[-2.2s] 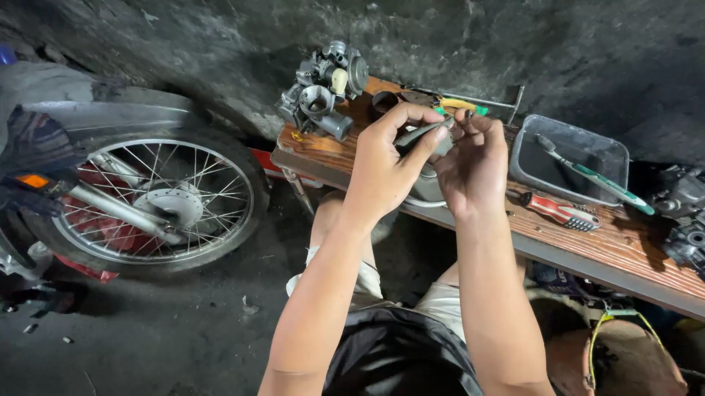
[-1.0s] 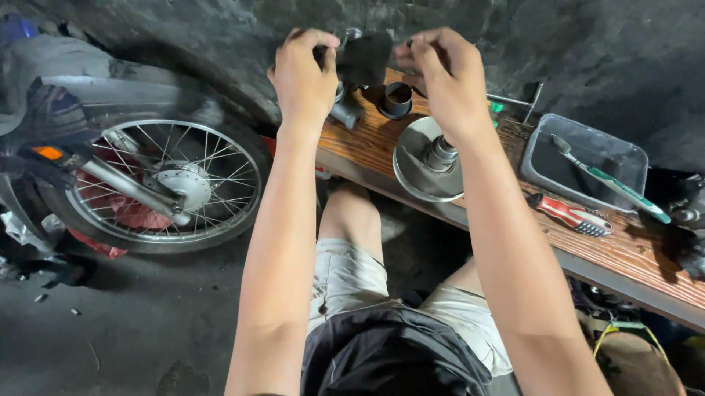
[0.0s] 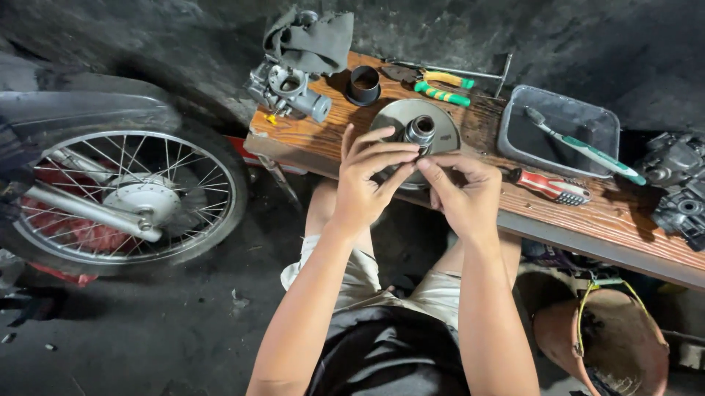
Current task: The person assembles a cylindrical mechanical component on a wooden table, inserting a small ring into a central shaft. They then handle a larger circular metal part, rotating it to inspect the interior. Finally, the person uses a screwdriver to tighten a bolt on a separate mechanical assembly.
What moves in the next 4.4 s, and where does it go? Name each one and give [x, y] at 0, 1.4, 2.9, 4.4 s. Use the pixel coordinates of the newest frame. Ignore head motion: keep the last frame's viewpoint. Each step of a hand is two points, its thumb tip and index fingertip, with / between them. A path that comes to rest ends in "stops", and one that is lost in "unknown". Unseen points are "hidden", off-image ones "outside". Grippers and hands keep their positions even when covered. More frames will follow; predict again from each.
left hand: [419, 163]/[418, 159] [424, 134]/[410, 119] [412, 159]/[410, 157] [417, 153]/[411, 154]
right hand: [426, 159]/[425, 161] [438, 158]/[441, 156] [421, 159]/[423, 157] [422, 164]/[421, 158]

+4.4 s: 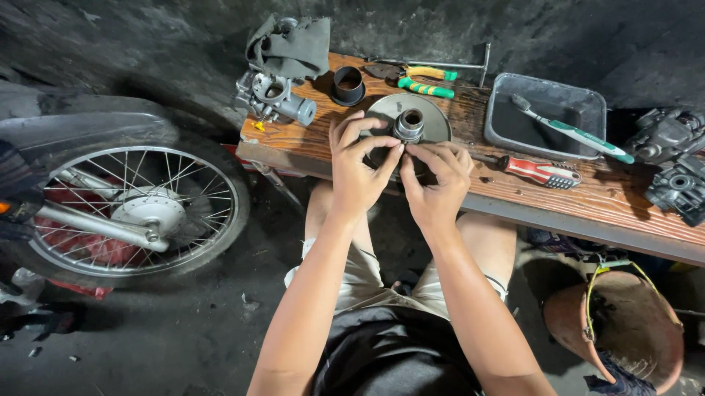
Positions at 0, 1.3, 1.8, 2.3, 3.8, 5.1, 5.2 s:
grey abrasive cloth sheet: [292, 47] [292, 47] [292, 47] [292, 47] [292, 47] [285, 63] [282, 56]
small metal roller ring: [404, 144] hidden hidden hidden [435, 163] [294, 47] [294, 50]
left hand: [404, 144]/[398, 145] [405, 141]/[397, 102] [424, 141]/[418, 113] [445, 131]/[418, 101] [431, 168]/[435, 164] [295, 70]/[289, 50] [296, 67]/[289, 49]
right hand: [409, 154]/[407, 148] [416, 154]/[417, 154] [411, 170]/[410, 174] [441, 170]/[433, 168] [443, 164]/[438, 164] [303, 57]/[299, 44] [305, 53]/[303, 41]

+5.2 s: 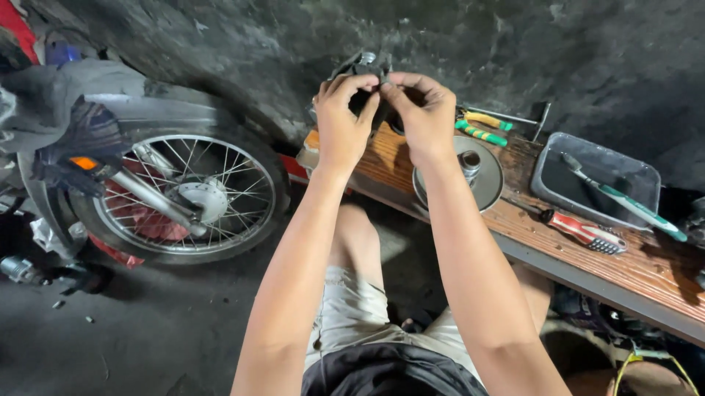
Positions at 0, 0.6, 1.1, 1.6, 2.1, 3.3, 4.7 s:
grey abrasive cloth sheet: [368, 88] [377, 91] [380, 98] [371, 88] [370, 97] stops

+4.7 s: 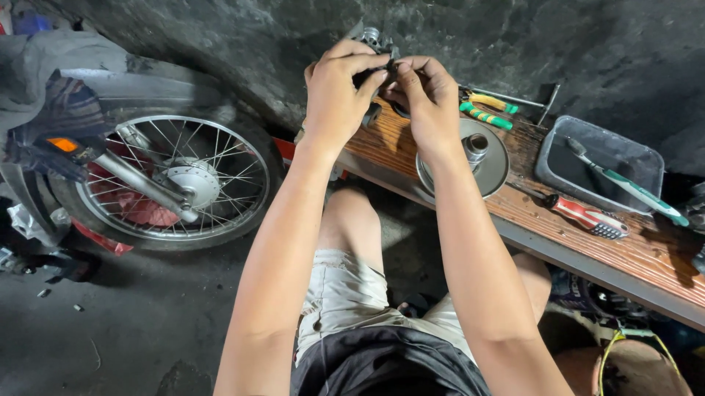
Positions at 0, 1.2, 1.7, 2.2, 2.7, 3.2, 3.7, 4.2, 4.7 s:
grey abrasive cloth sheet: [372, 75] [370, 76] [367, 65] [363, 59] [364, 75] [365, 76] [365, 83] [366, 81] [370, 87]
left hand: [383, 76]/[388, 61] [386, 78]/[390, 67] [390, 77]/[386, 69] [381, 71]/[380, 59] [384, 66]/[380, 56] [380, 67]/[379, 61] [372, 65]/[372, 56] [370, 64]/[368, 54] [376, 68]/[372, 55]
right hand: [403, 70]/[397, 66] [401, 71]/[395, 69] [403, 72]/[396, 68] [394, 75]/[387, 70] [382, 73]/[386, 65] [387, 78]/[388, 70] [381, 74]/[382, 68] [390, 70]/[393, 61] [393, 80]/[396, 74]

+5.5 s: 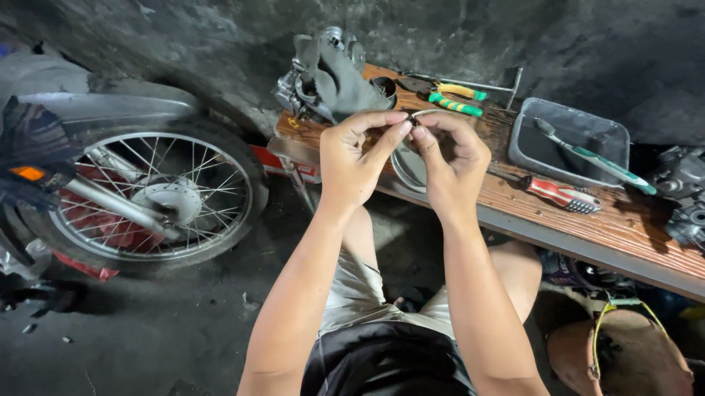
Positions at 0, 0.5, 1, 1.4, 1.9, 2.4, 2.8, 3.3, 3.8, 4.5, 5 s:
round metal pulley with central shaft: [416, 160] [416, 160] [416, 160] [416, 160] [416, 160] [416, 160] [416, 160] [451, 152] [447, 156] stops
small metal roller ring: [412, 120] [455, 152] [470, 172] [455, 189] [443, 191] [431, 171] [427, 159] [437, 175] [443, 169] stops
left hand: [410, 127]/[406, 119] [450, 158]/[446, 151] [465, 174]/[465, 170] [450, 187]/[454, 187] [441, 195]/[442, 188] [430, 176]/[429, 171] [426, 160]/[424, 157] [439, 177]/[436, 174] [442, 170]/[439, 167] stops
right hand: [419, 125]/[421, 119] [462, 154]/[461, 150] [468, 178]/[475, 174] [451, 197]/[459, 191] [440, 192]/[449, 192] [433, 185]/[430, 173] [459, 186]/[476, 164] [486, 159]/[494, 148] [471, 173]/[485, 148] [442, 178]/[443, 170] [441, 177]/[441, 170]

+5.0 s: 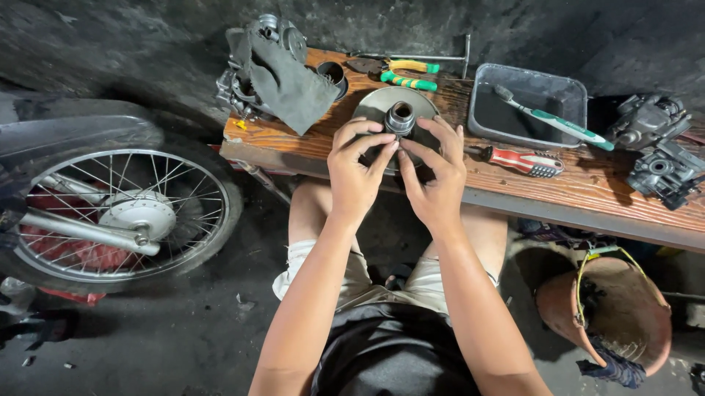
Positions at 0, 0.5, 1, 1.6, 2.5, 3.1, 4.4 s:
left hand: [398, 141]/[394, 137] [396, 140]/[392, 138] [396, 138]/[393, 138] [397, 137]/[393, 137] [394, 137]/[379, 99] [395, 139]/[390, 107] [401, 145]/[385, 108]
right hand: [400, 150]/[399, 143] [401, 151]/[400, 141] [402, 150]/[401, 140] [403, 152]/[400, 141] [400, 151]/[398, 138] [398, 152]/[398, 139] [407, 153]/[430, 120]

